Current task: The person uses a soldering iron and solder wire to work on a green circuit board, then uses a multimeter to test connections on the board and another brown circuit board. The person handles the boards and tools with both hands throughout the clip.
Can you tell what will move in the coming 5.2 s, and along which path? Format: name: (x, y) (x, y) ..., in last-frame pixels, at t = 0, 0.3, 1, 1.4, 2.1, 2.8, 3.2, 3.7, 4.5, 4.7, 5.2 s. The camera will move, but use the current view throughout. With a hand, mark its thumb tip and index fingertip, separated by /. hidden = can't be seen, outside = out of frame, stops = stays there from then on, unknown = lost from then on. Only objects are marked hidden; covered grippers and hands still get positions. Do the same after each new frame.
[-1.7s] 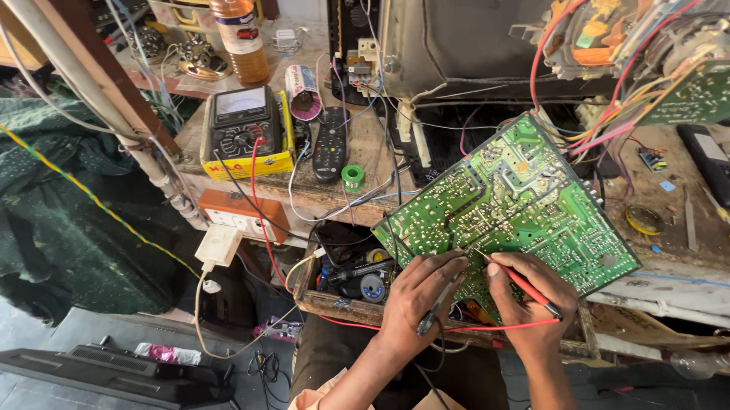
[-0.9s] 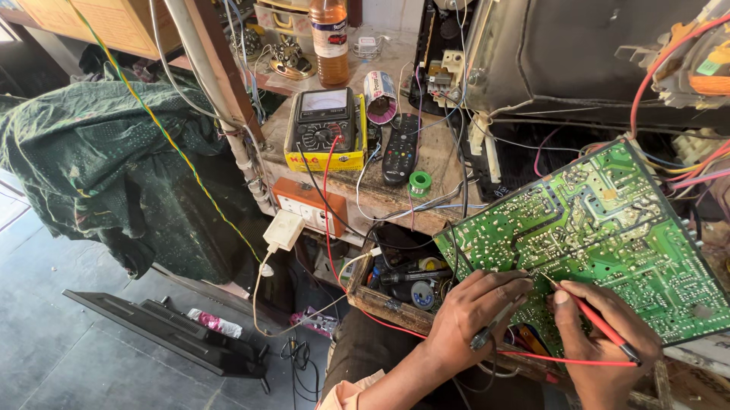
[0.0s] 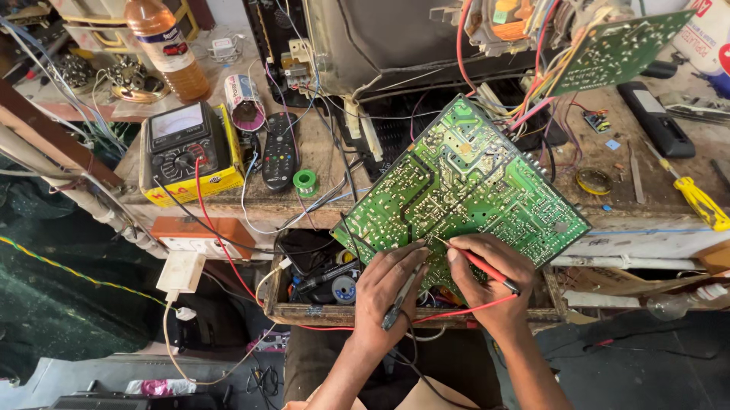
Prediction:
red multimeter probe: (485, 266) (482, 265) (495, 262) (479, 409) (482, 371) stops
grey-black multimeter probe: (400, 297) (402, 296) (414, 291) (403, 320) outside outside outside (434, 391) (446, 361) stops
left hand: (423, 268)/(424, 247) (421, 268)/(424, 248) (426, 276)/(430, 252) (440, 290)/(444, 277) (432, 397)/(464, 390) (438, 396)/(466, 386) (432, 391)/(460, 382) (496, 384)/(515, 383) outside outside (570, 406)/(574, 399)
right hand: (454, 249)/(455, 239) (453, 248)/(454, 239) (461, 243)/(464, 232) outside/(467, 376) outside outside outside outside outside outside outside

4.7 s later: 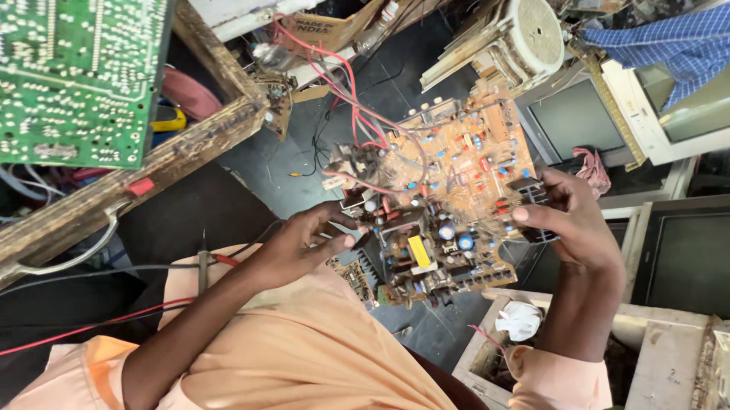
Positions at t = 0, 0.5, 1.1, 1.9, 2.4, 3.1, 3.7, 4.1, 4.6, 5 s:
brown circuit board with yellow transformer and green underside: (439, 205) (419, 207) (382, 237) (372, 236) (372, 235) (369, 227) (386, 225) (426, 205) (395, 199) (372, 224)
left hand: (349, 243)/(354, 228) (328, 224)/(332, 209) (366, 297)/(388, 280) (366, 309)/(388, 289) (381, 304)/(388, 290) (391, 321)/(386, 316) (406, 318)/(403, 285) (398, 311)/(405, 281) (390, 302)/(397, 267) (366, 335)/(379, 288)
right hand: (520, 213)/(513, 182) (502, 193)/(507, 172) (452, 212)/(443, 204) (440, 216)/(432, 199) (435, 213)/(429, 204) (451, 209)/(441, 197) (463, 213)/(459, 203) (506, 253)/(509, 215) (491, 234)/(488, 220) (452, 199)/(445, 202)

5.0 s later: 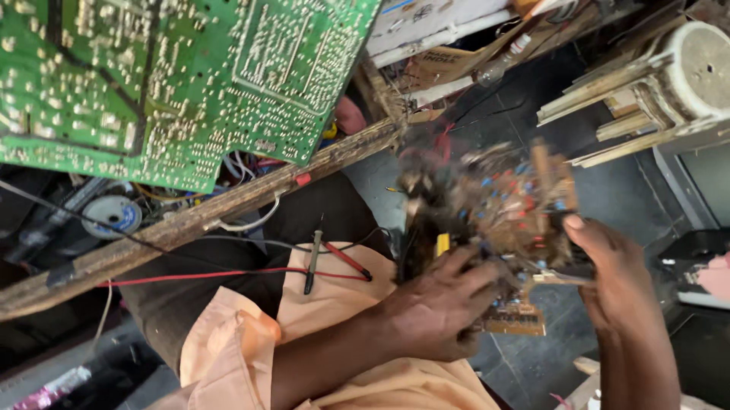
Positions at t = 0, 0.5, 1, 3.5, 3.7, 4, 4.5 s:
brown circuit board with yellow transformer and green underside: (493, 233) (471, 247) (426, 240) (354, 273) (352, 257) (352, 260) (348, 270)
black-handled soldering iron: hidden hidden hidden hidden outside outside (503, 130)
left hand: (469, 333)/(493, 293) (404, 261)/(433, 231) (322, 250)/(354, 220) (245, 283)/(287, 261) (238, 276)/(293, 254) (238, 296)/(284, 256) (236, 311)/(293, 270)
right hand: (578, 228)/(564, 229) (588, 222)/(578, 219) (514, 201)/(505, 198) outside outside outside (592, 197)/(569, 168)

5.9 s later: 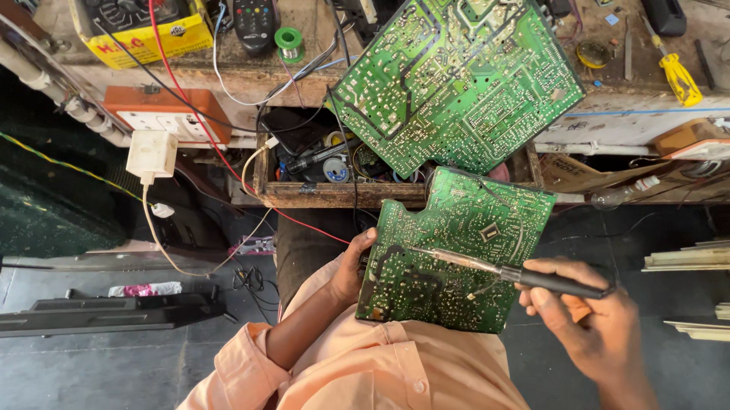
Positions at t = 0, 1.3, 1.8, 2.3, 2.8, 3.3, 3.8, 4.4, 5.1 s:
brown circuit board with yellow transformer and green underside: (456, 254) (453, 248) (455, 249) (452, 250) (456, 247) (436, 256) (462, 246) stops
black-handled soldering iron: (510, 273) (503, 294) (507, 293) (495, 304) (505, 302) (574, 256) (585, 251) (670, 158) (664, 121)
left hand: (371, 232)/(400, 233) (369, 230)/(400, 234) (371, 230)/(396, 233) (372, 231)/(401, 230) (375, 230)/(407, 232) (353, 228)/(383, 230) (349, 203)/(347, 206) (338, 167)/(332, 151) (339, 162)/(335, 150)
right hand: (536, 291)/(532, 264) (528, 320)/(531, 293) (530, 319)/(534, 294) (515, 327)/(521, 305) (533, 328)/(536, 305) (608, 261)/(570, 264) (617, 283)/(584, 272) (673, 185)/(686, 163) (668, 130)/(662, 122)

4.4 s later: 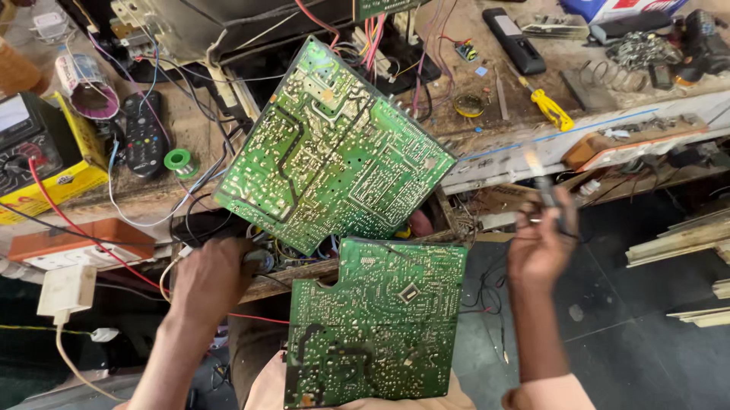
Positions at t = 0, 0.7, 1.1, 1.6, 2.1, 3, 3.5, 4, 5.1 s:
black-handled soldering iron: (545, 191) (523, 164) (486, 246) (429, 373) (410, 384) (399, 385) (394, 395) (394, 391) (404, 383)
blue and white solder wire spool: (255, 260) (237, 267) (271, 364) (287, 360) stops
left hand: (255, 264)/(249, 249) (243, 265)/(238, 254) (289, 356)/(290, 352) (305, 346)/(302, 342) (301, 345)/(299, 337) (304, 351)/(303, 342) (302, 352)/(302, 344) stops
right hand: (554, 215)/(561, 193) (526, 173)/(525, 165) (544, 208)/(529, 200) (456, 396)/(453, 377) (433, 408)/(432, 384) (415, 408)/(413, 382) outside/(415, 392) outside/(413, 389) (426, 408)/(421, 376)

